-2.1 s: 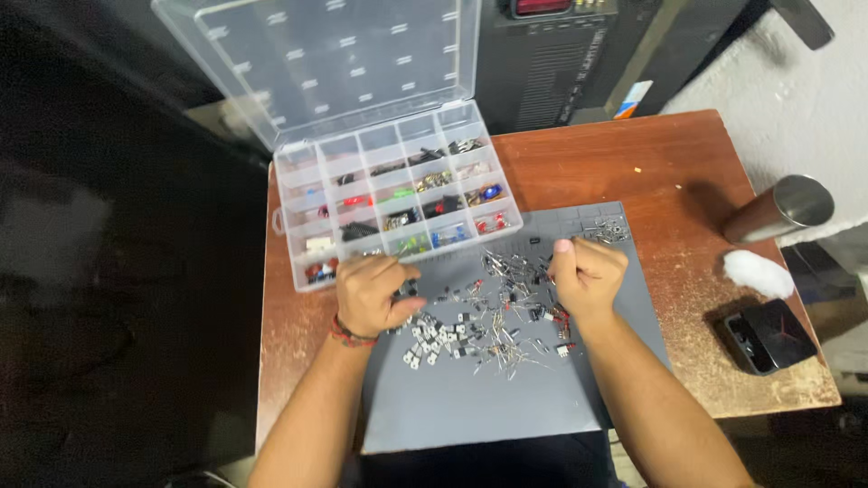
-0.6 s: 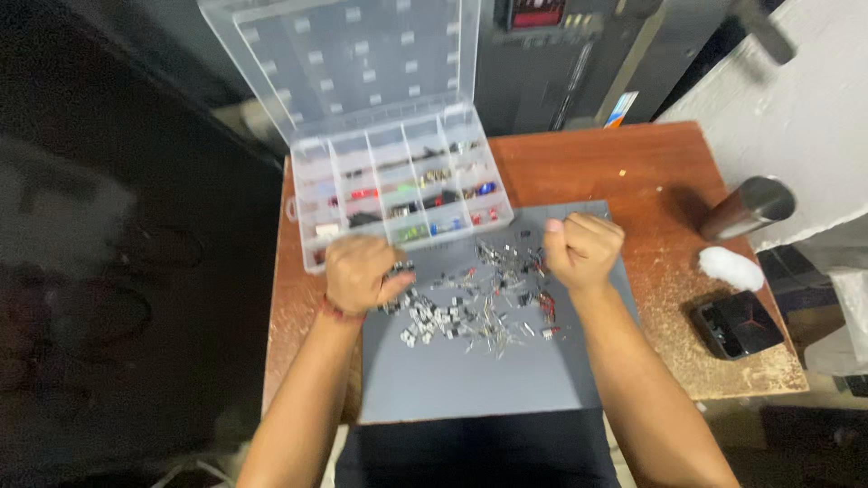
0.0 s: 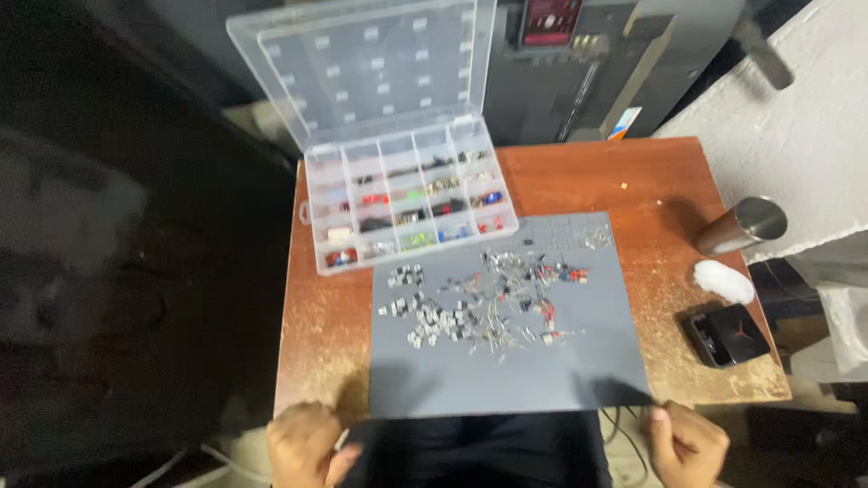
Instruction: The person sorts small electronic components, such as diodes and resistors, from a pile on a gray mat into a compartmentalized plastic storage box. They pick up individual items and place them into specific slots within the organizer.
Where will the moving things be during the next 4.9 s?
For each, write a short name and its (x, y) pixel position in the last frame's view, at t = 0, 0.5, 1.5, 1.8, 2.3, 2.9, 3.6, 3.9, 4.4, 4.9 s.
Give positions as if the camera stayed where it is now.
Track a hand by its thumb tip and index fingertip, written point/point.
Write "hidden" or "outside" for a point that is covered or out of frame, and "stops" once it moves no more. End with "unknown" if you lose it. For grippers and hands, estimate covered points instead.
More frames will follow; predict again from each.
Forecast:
black transistor with metal tab: hidden hidden (412, 258) hidden hidden hidden hidden (340, 176) (361, 178) (368, 179)
left hand: (353, 455)/(334, 445) (394, 304)/(389, 286) (423, 252)/(420, 252) (422, 248)/(423, 249) (323, 202)/(328, 199) (323, 183)/(329, 176) (328, 172)/(330, 166) (349, 179)/(352, 171) (354, 182)/(358, 178) (359, 187)/(360, 186)
right hand: (659, 407)/(652, 445) (486, 312)/(520, 325) (476, 265)/(506, 290) stops

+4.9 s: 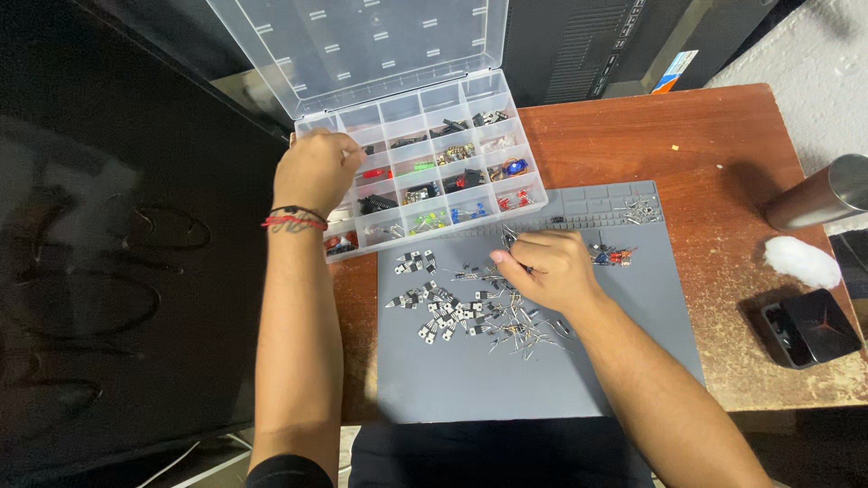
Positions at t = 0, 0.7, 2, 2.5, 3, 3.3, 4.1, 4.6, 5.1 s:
black transistor with metal tab: hidden hidden (471, 236) (474, 250) (475, 245) (486, 246) (489, 243) (480, 244) (475, 244)
left hand: (359, 159)/(360, 158) (427, 241)/(430, 241) (468, 240)/(472, 242) (470, 258)/(468, 263) (460, 252)/(470, 244) (464, 249)/(463, 248) (469, 246)/(467, 246) (464, 246)/(466, 246) (450, 256)/(455, 253)
right hand: (499, 245)/(535, 275) (499, 246)/(536, 274) (484, 262)/(486, 239) (487, 255)/(483, 251) (491, 248)/(484, 246) (489, 253)/(489, 241) (498, 246)/(495, 239) (494, 247)/(492, 241) (487, 247)/(486, 241)

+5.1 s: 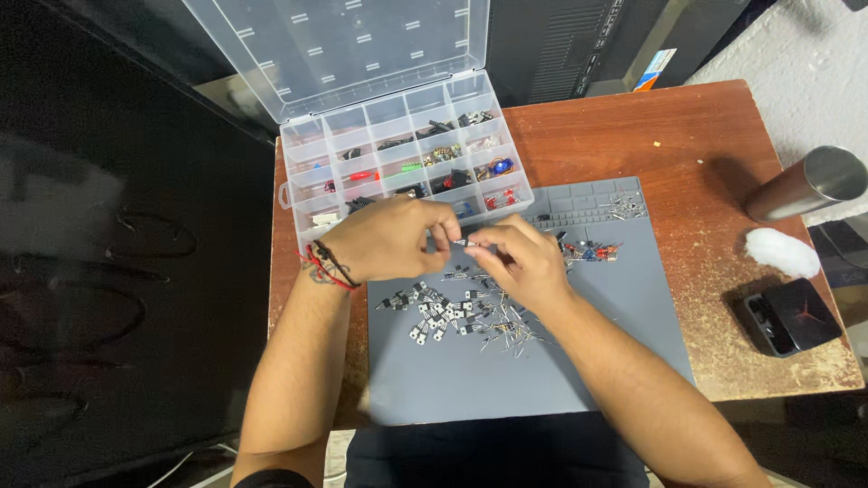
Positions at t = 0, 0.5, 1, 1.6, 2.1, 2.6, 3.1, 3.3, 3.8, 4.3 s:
black transistor with metal tab: (462, 243) (392, 190) (342, 152) (350, 154) stops
black transistor with metal tab: hidden hidden hidden hidden hidden (463, 247) (471, 247) (470, 246) (439, 228) (333, 145)
left hand: (438, 256)/(443, 252) (383, 186)/(393, 184) (333, 148)/(334, 150) (388, 231)/(396, 231) (406, 246)/(409, 239) (447, 255)/(449, 250) (460, 244)/(452, 254) (458, 245)/(448, 255) (428, 224)/(429, 231) (331, 152)/(325, 153)

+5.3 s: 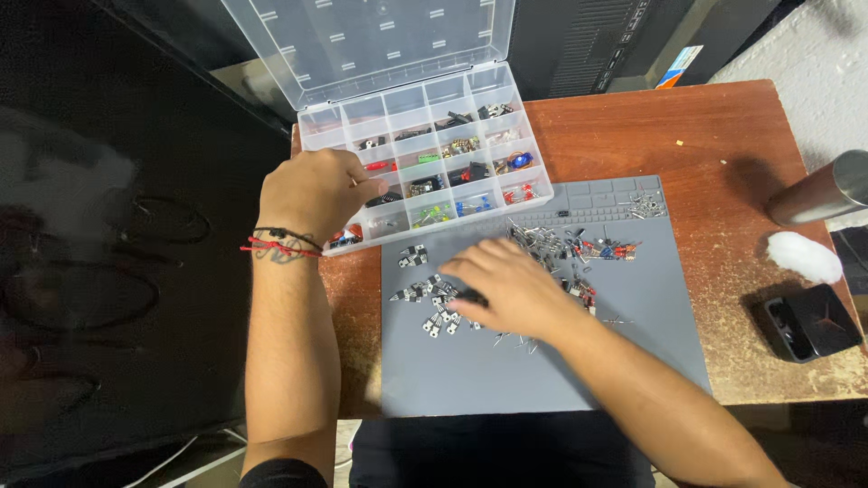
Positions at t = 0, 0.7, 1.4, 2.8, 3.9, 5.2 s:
pile of black and silver transistors: (439, 304) (426, 304) (440, 300) (439, 293) (447, 283) (447, 283)
left hand: (377, 187)/(366, 189) (383, 195)/(370, 193) (390, 199)/(372, 196) (400, 210)/(382, 199) (420, 252)/(425, 230) (455, 255)/(458, 254)
right hand: (448, 305)/(442, 272) (417, 345)/(398, 286) (432, 346)/(414, 282) (446, 289)/(432, 277) (459, 258)/(445, 244) (474, 253)/(469, 251)

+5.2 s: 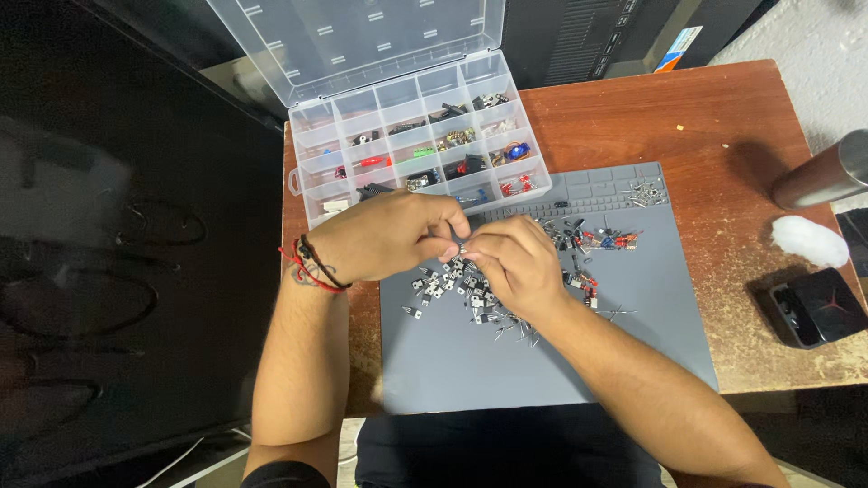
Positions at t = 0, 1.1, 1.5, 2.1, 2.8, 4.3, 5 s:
black transistor with metal tab: (460, 248) (386, 152) (349, 131) (365, 137) stops
left hand: (452, 249)/(455, 248) (379, 162)/(389, 157) (340, 139)/(344, 128) (385, 214)/(404, 203) (489, 290)/(490, 288) (484, 257)/(479, 260) (471, 245)/(470, 251)
right hand: (472, 247)/(466, 245) (470, 240)/(471, 222) (470, 241)/(468, 227) (505, 215)/(503, 202) (563, 200)/(564, 199) (558, 202)/(560, 200) (548, 199)/(548, 196)

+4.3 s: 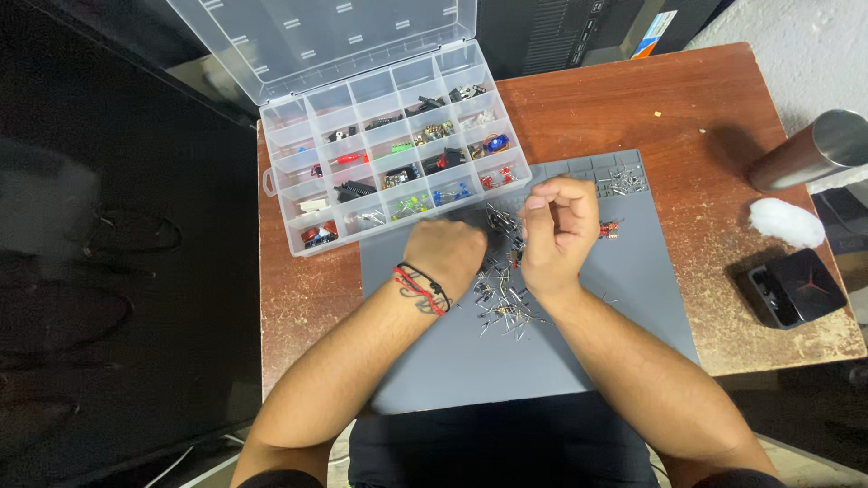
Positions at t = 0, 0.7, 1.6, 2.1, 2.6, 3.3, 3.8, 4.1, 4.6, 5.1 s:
left hand: (467, 251)/(463, 255) (453, 239)/(452, 246) (424, 227)/(425, 230) (417, 233)/(414, 228) (418, 234)/(413, 230) (422, 235)/(411, 232) (422, 237)/(412, 232) stops
right hand: (537, 194)/(539, 191) (526, 191)/(527, 188) (466, 272)/(469, 276) (473, 275)/(475, 276) (459, 305)/(465, 305) (448, 279)/(458, 286) (447, 292)/(460, 296) (456, 289)/(461, 286) (449, 291)/(461, 300) (487, 290)/(494, 296)

